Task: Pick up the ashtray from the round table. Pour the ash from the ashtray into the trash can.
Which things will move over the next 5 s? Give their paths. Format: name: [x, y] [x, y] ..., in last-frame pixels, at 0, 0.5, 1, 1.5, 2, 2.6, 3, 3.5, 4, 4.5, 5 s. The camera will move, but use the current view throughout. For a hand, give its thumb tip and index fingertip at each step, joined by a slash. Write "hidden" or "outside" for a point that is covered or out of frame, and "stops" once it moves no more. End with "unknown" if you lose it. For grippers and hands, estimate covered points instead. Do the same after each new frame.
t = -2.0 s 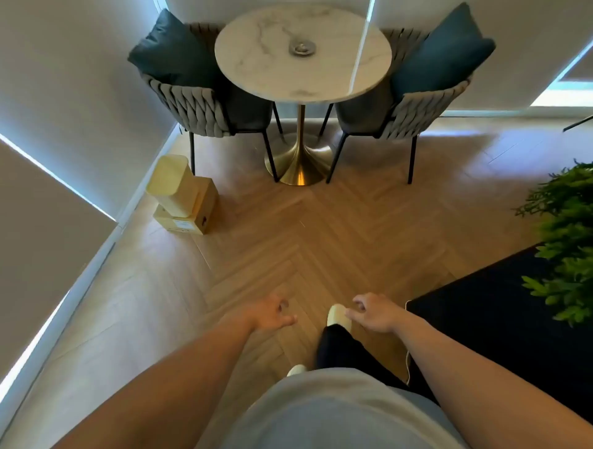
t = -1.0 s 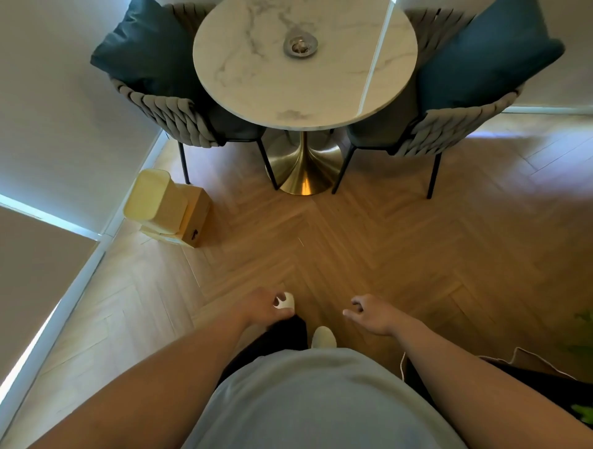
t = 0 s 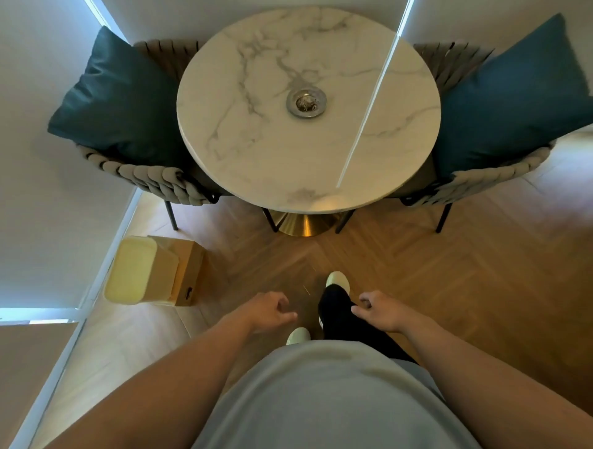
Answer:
round metal ashtray: [306, 102] [306, 102] [306, 102] [306, 102] [306, 102] [307, 101] [307, 103] [307, 104] [308, 106] [311, 109] [314, 122]
left hand: [297, 314]/[287, 303] [312, 244]/[300, 242] [318, 211]/[307, 213] [298, 163]/[291, 166] [290, 131]/[283, 132] [297, 111]/[286, 89] [299, 118]/[293, 89] [300, 116]/[294, 89] [302, 117]/[295, 92] [303, 121]/[299, 93] [306, 136]/[301, 107]
right hand: [351, 306]/[359, 295] [358, 237]/[364, 233] [362, 209]/[368, 208] [346, 170]/[357, 182] [332, 122]/[340, 131] [321, 104]/[331, 94] [316, 113]/[320, 88] [314, 118]/[319, 86] [315, 119]/[320, 91] [318, 123]/[323, 90] [322, 136]/[326, 102]

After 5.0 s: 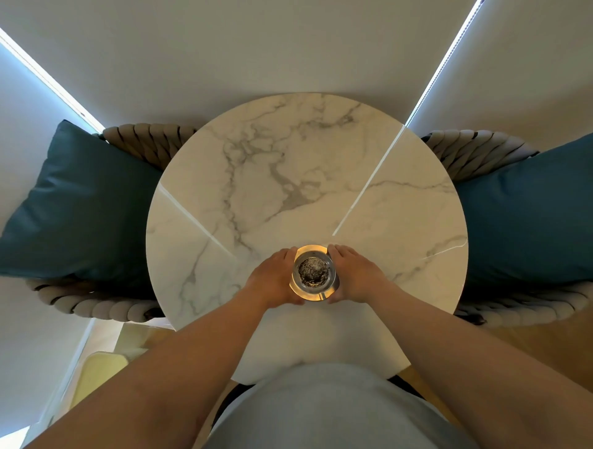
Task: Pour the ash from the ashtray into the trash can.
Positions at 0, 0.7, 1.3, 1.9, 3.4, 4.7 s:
round metal ashtray: [314, 272] [301, 292] [313, 329] [342, 388] outside outside
left hand: [304, 303]/[299, 253] [287, 322]/[289, 268] [302, 368]/[299, 308] [346, 435]/[325, 367] outside outside
right hand: [324, 302]/[329, 245] [306, 326]/[321, 265] [322, 367]/[331, 297] [361, 431]/[353, 349] outside/[158, 444] outside

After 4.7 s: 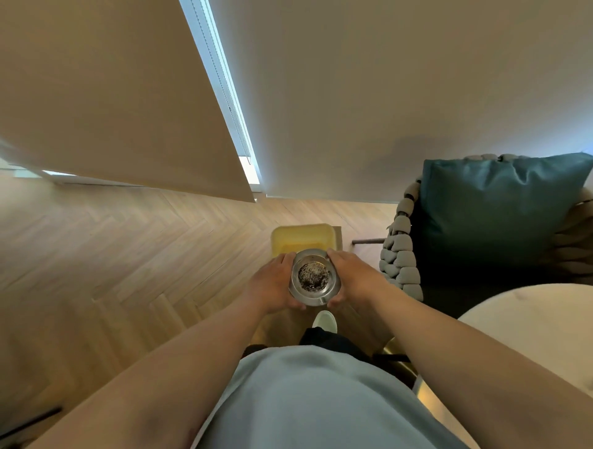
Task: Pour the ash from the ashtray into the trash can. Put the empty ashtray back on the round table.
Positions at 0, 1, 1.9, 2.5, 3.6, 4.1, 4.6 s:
round metal ashtray: [314, 277] [304, 248] [309, 243] stops
left hand: [310, 310]/[297, 254] [289, 264]/[299, 229] [291, 259]/[284, 221] [285, 265]/[279, 221] [285, 264]/[279, 221] [287, 261]/[280, 221] [291, 254]/[286, 221]
right hand: [326, 309]/[326, 251] [320, 242]/[319, 243] [322, 242]/[324, 241] [319, 245]/[320, 243] [318, 249]/[316, 242] [319, 248]/[317, 245] [321, 243]/[319, 242]

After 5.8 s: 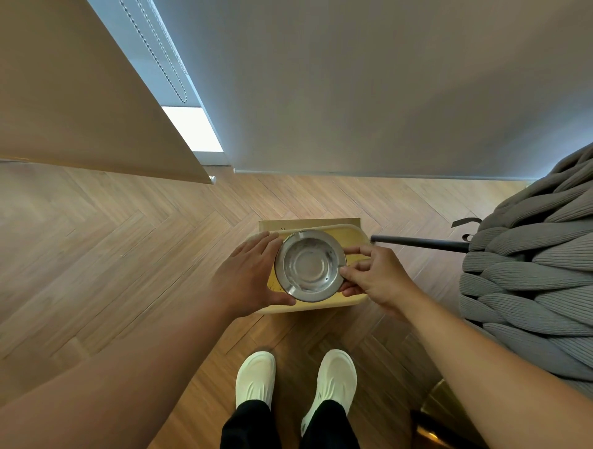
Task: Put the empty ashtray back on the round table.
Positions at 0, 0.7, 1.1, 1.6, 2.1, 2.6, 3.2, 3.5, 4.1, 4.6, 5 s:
round metal ashtray: [310, 266] [309, 266] [309, 267] [310, 265] [308, 276] [288, 388] hidden hidden hidden hidden hidden
left hand: [297, 300]/[286, 235] [298, 305]/[287, 239] [299, 303]/[288, 239] [297, 302]/[288, 238] [294, 323]/[281, 244] outside/[233, 333] unknown
right hand: [338, 270]/[339, 251] [323, 303]/[329, 245] [320, 303]/[328, 240] [320, 304]/[329, 236] [319, 323]/[336, 239] outside/[345, 316] unknown

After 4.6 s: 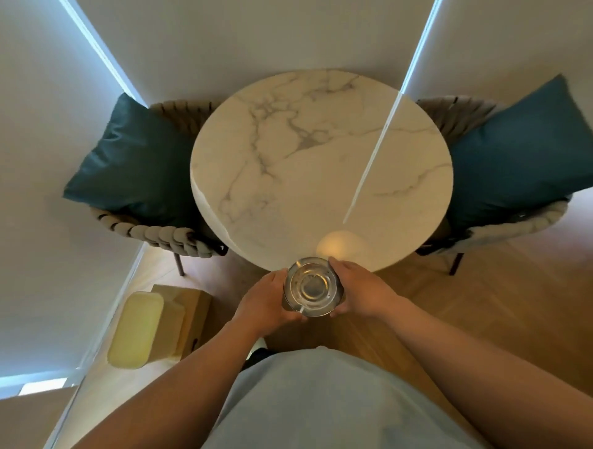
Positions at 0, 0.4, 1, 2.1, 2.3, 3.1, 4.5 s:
round metal ashtray: [312, 287] [326, 266] [309, 201] [321, 162] [322, 160] [322, 156] [318, 153]
left hand: [310, 316]/[299, 272] [322, 294]/[313, 253] [301, 222]/[297, 191] [317, 177]/[308, 155] [317, 177]/[308, 153] [321, 173]/[304, 152] [317, 168]/[302, 142]
right hand: [327, 317]/[325, 256] [338, 296]/[340, 245] [317, 225]/[325, 187] [331, 178]/[336, 144] [331, 177]/[339, 142] [330, 172]/[338, 149] [325, 170]/[335, 143]

